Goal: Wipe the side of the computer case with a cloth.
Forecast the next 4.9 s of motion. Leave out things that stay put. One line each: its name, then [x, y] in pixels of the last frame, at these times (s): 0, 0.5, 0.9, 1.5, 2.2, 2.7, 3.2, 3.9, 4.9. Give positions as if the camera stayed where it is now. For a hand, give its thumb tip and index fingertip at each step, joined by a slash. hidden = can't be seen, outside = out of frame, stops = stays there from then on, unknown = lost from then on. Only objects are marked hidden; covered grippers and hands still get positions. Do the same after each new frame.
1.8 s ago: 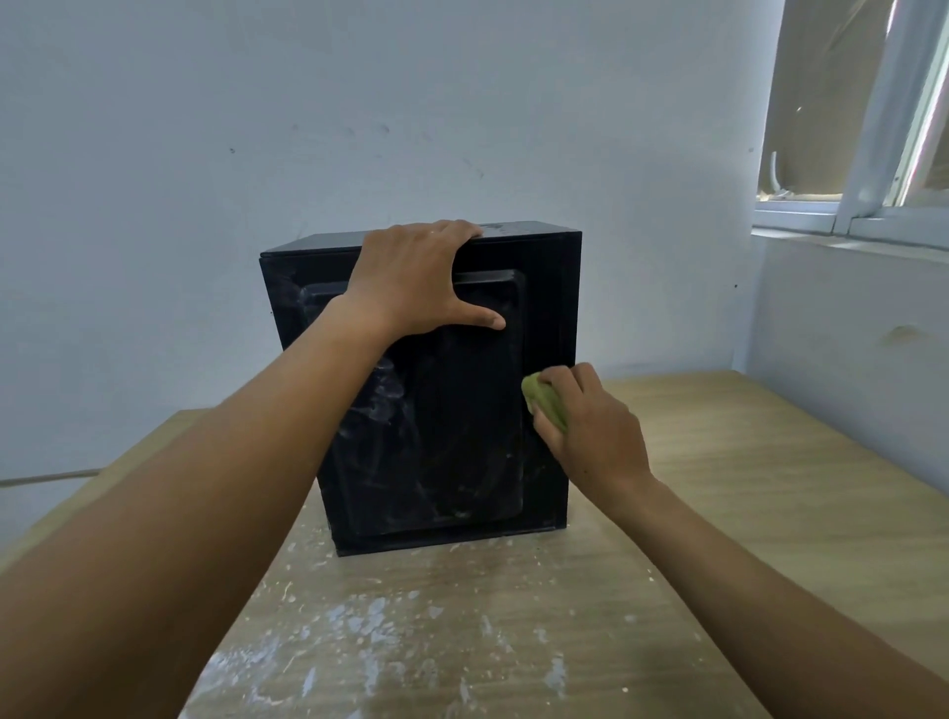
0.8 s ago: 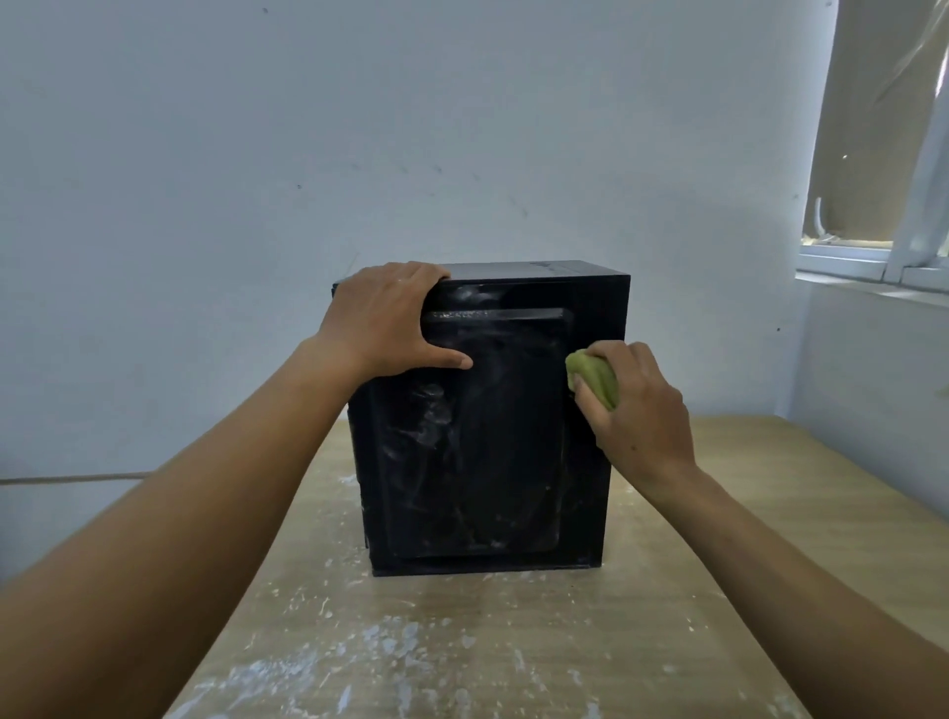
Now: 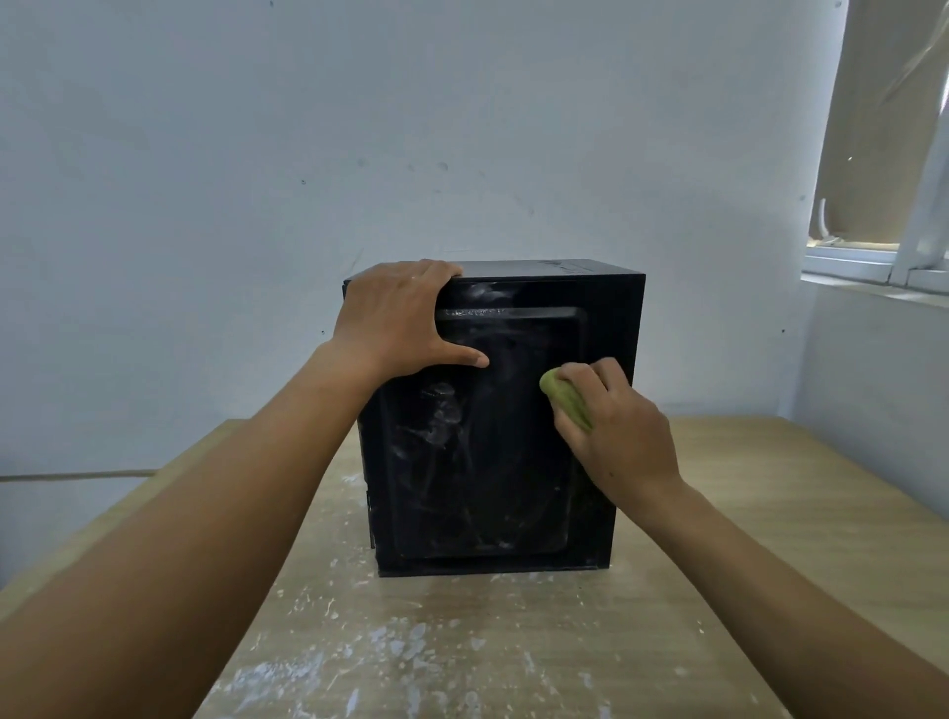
green cloth: [565, 397] [507, 307] [568, 301] [552, 363] [529, 409] [544, 298] [595, 403] [558, 310] [516, 307]
right hand: [552, 410]/[559, 382] [500, 307]/[508, 278] [557, 302]/[565, 274] [541, 372]/[548, 344] [524, 431]/[525, 395] [534, 298]/[543, 273] [579, 400]/[591, 379] [547, 310]/[560, 286] [506, 309]/[518, 284]

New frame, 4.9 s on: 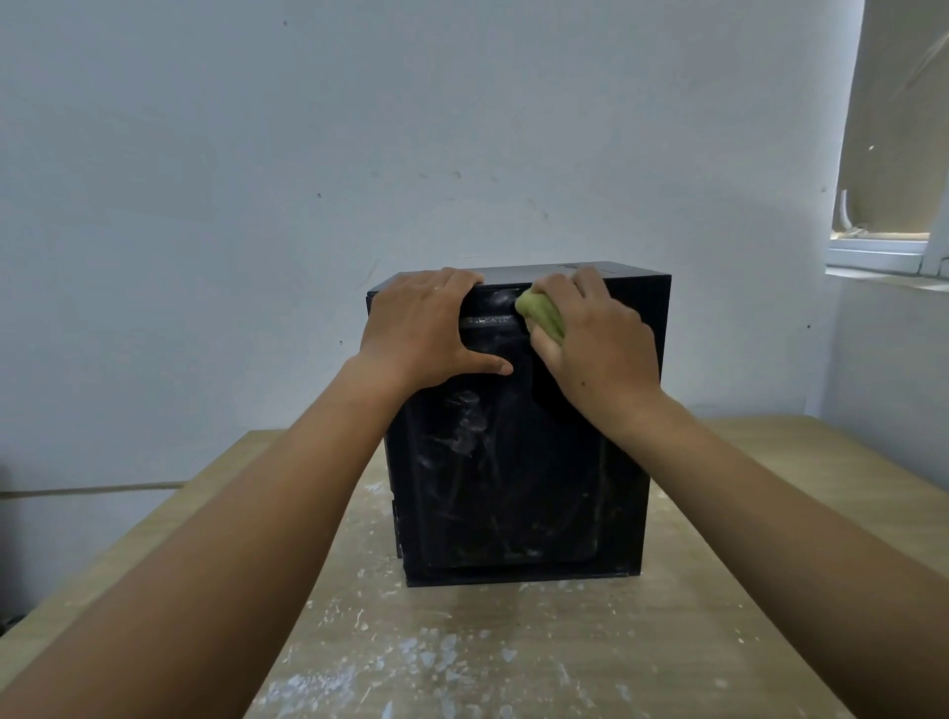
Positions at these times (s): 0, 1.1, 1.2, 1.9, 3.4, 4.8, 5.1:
green cloth: [540, 313] [525, 364] [516, 403] [499, 303] [561, 314] [523, 326] [505, 320]
left hand: [515, 366]/[477, 276] [481, 366]/[447, 276] [486, 366]/[448, 276] [485, 366]/[448, 275] [486, 366]/[449, 274] [477, 370]/[447, 276] [462, 366]/[432, 277]
right hand: [530, 316]/[541, 289] [525, 384]/[527, 350] [525, 425]/[520, 388] [492, 309]/[500, 281] [556, 317]/[556, 290] [515, 332]/[522, 301] [498, 327]/[501, 297]

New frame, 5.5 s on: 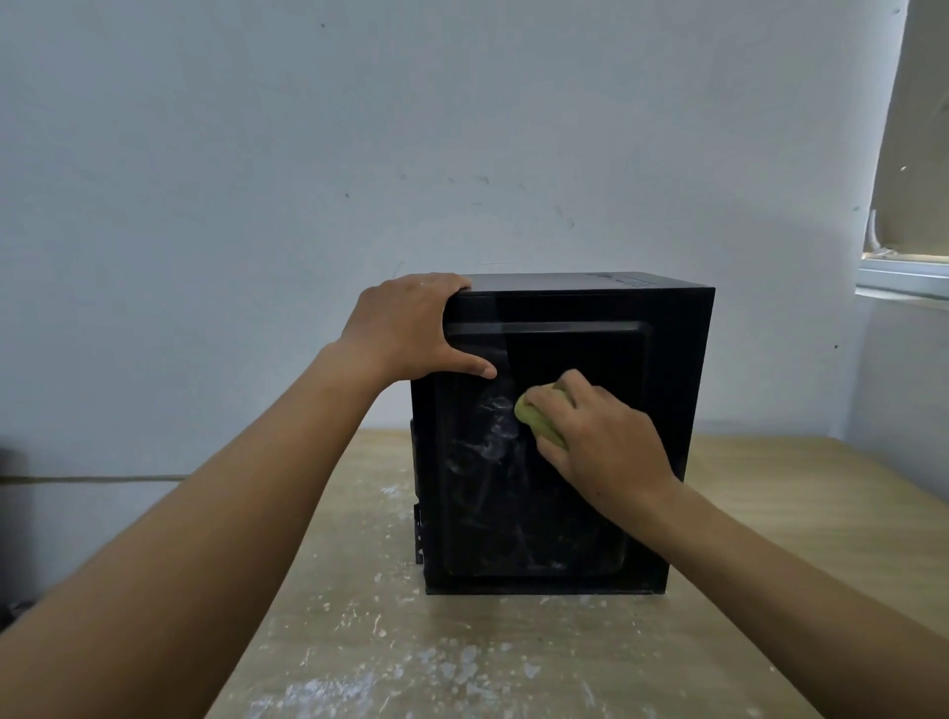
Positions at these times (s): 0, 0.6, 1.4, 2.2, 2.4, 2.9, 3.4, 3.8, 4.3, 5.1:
green cloth: [537, 417] [532, 330] [521, 301] [515, 314] [504, 337] [488, 406] [472, 358] [476, 378] [485, 344] [482, 316]
left hand: [498, 373]/[467, 284] [497, 371]/[470, 280] [498, 394]/[394, 293] [504, 431]/[432, 387] [505, 431]/[434, 388] [499, 436]/[435, 387] [504, 433]/[438, 384] [503, 439]/[440, 387] [507, 439]/[433, 389] [510, 416]/[428, 371]
right hand: [536, 444]/[533, 404] [522, 334]/[530, 306] [510, 304]/[516, 273] [507, 318]/[513, 285] [499, 351]/[502, 318] [496, 428]/[492, 392] [472, 373]/[474, 342] [477, 393]/[476, 360] [480, 359]/[483, 326] [476, 322]/[482, 291]

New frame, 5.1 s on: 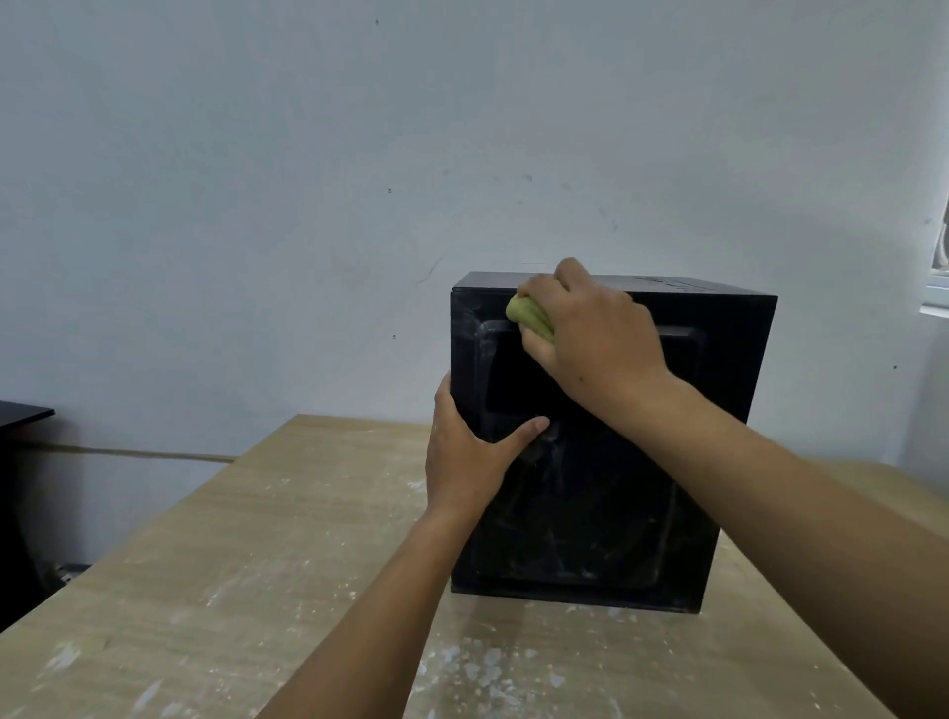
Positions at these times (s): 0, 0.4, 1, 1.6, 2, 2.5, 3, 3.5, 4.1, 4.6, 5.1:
green cloth: [528, 314] [564, 322] [445, 318] [547, 308] [431, 297] [539, 324] [484, 346] [484, 315] [511, 366] [511, 333] [495, 426]
left hand: [550, 418]/[467, 367] [549, 395]/[469, 346] [526, 394]/[489, 356] [546, 397]/[474, 350] [523, 397]/[488, 358] [543, 401]/[476, 351] [534, 405]/[479, 352] [540, 425]/[462, 366] [465, 396]/[441, 360] [507, 286]/[508, 273] [508, 296]/[510, 285]
right hand: [522, 320]/[529, 288] [556, 326]/[563, 297] [457, 314]/[451, 290] [539, 309]/[549, 286] [447, 298]/[441, 275] [529, 326]/[536, 291] [490, 369]/[492, 334] [482, 319]/[489, 289] [500, 370]/[512, 343] [504, 338]/[514, 309] [496, 451]/[493, 420]

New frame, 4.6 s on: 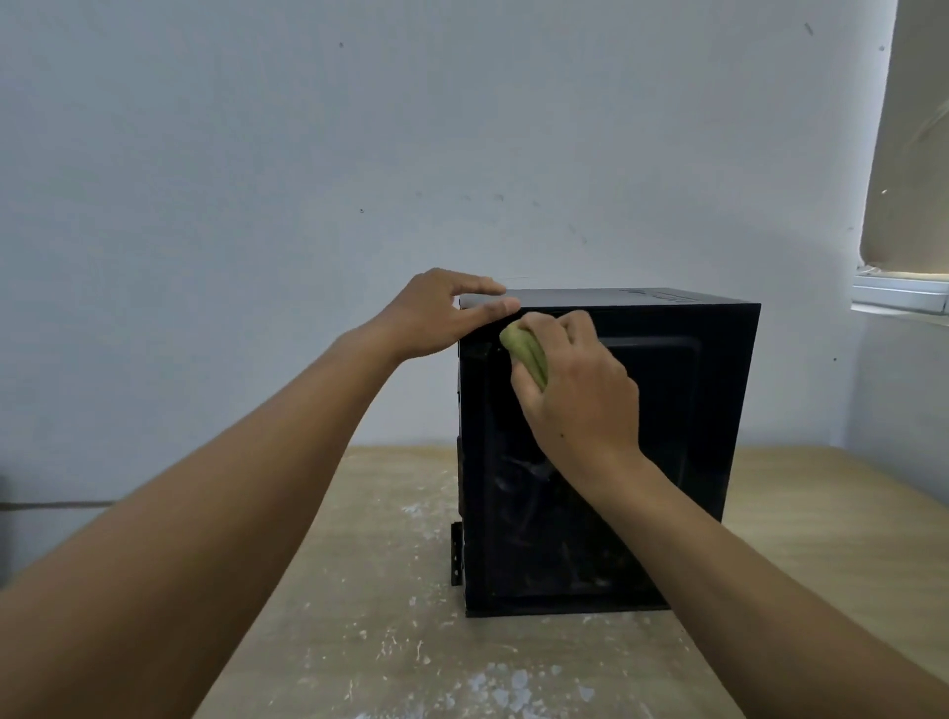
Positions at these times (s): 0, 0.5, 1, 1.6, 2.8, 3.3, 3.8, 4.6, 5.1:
green cloth: [523, 351] [508, 443] [563, 360] [570, 388] [491, 390] [474, 419] [470, 324] [484, 345] [488, 362]
left hand: [514, 305]/[509, 292] [514, 314]/[511, 303] [515, 315]/[508, 306] [503, 357]/[475, 326] [536, 441]/[460, 372] [504, 436]/[457, 375] [540, 438]/[463, 372] [539, 438]/[461, 372] [528, 441]/[463, 378]
right hand: [518, 357]/[525, 327] [510, 469]/[506, 438] [552, 364]/[559, 335] [556, 399]/[561, 365] [505, 416]/[494, 391] [498, 440]/[492, 423] [489, 337]/[481, 315] [499, 345]/[493, 340] [487, 370]/[482, 367]

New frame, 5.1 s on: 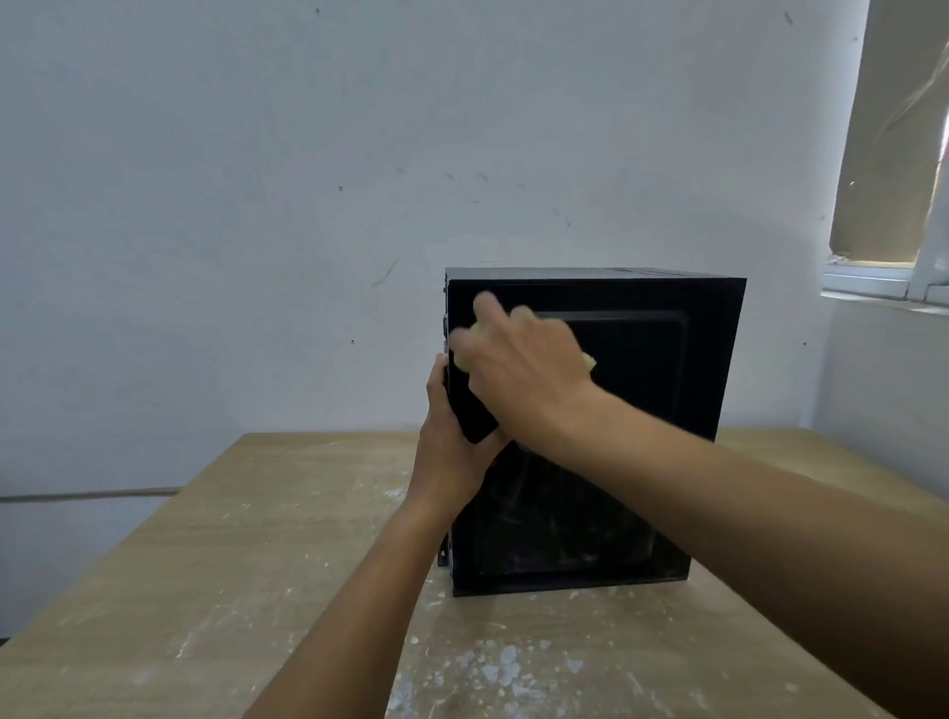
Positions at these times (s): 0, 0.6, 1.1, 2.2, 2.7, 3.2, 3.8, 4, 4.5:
green cloth: [477, 335] [470, 364] [462, 310] [497, 313] [474, 369] [470, 327] [471, 347] [472, 382] [502, 300]
left hand: [517, 417]/[451, 355] [508, 417]/[453, 359] [525, 417]/[452, 352] [525, 415]/[454, 350] [504, 422]/[453, 366] [525, 415]/[454, 352] [515, 420]/[451, 357] [496, 419]/[450, 367] [524, 417]/[457, 354]
right hand: [477, 343]/[471, 341] [486, 398]/[476, 383] [486, 333]/[480, 317] [495, 320]/[489, 292] [496, 417]/[487, 403] [481, 332]/[475, 322] [480, 341]/[471, 336] [476, 381]/[464, 371] [500, 310]/[501, 284]

